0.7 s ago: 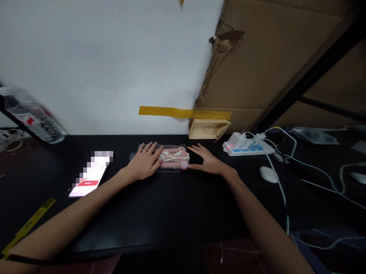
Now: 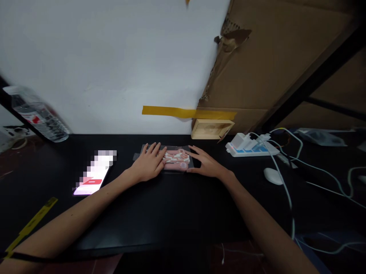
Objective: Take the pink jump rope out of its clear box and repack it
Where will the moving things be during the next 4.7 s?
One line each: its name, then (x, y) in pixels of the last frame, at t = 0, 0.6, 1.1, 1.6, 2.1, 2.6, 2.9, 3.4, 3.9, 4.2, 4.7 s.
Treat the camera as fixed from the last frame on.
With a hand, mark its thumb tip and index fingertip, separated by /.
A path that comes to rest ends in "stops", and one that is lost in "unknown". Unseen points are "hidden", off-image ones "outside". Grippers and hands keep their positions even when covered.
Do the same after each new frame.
pink jump rope: (170, 159) (167, 161) (167, 160) (167, 161) (164, 157) stops
left hand: (165, 161)/(166, 149) (167, 163)/(168, 151) (168, 163)/(170, 151) (174, 174)/(170, 150) (172, 170)/(168, 148) (171, 169)/(166, 146) (170, 170)/(168, 146) (170, 169)/(169, 146) (170, 168)/(169, 145) (171, 169)/(168, 147) (168, 162)/(168, 147)
right hand: (187, 172)/(184, 151) (183, 171)/(180, 153) (183, 171)/(180, 154) (190, 157)/(187, 147) (193, 154)/(189, 148) (184, 165)/(179, 154) (183, 165)/(179, 154) (185, 160)/(184, 154) (186, 157)/(180, 153) (178, 170)/(178, 152) (180, 165)/(180, 151)

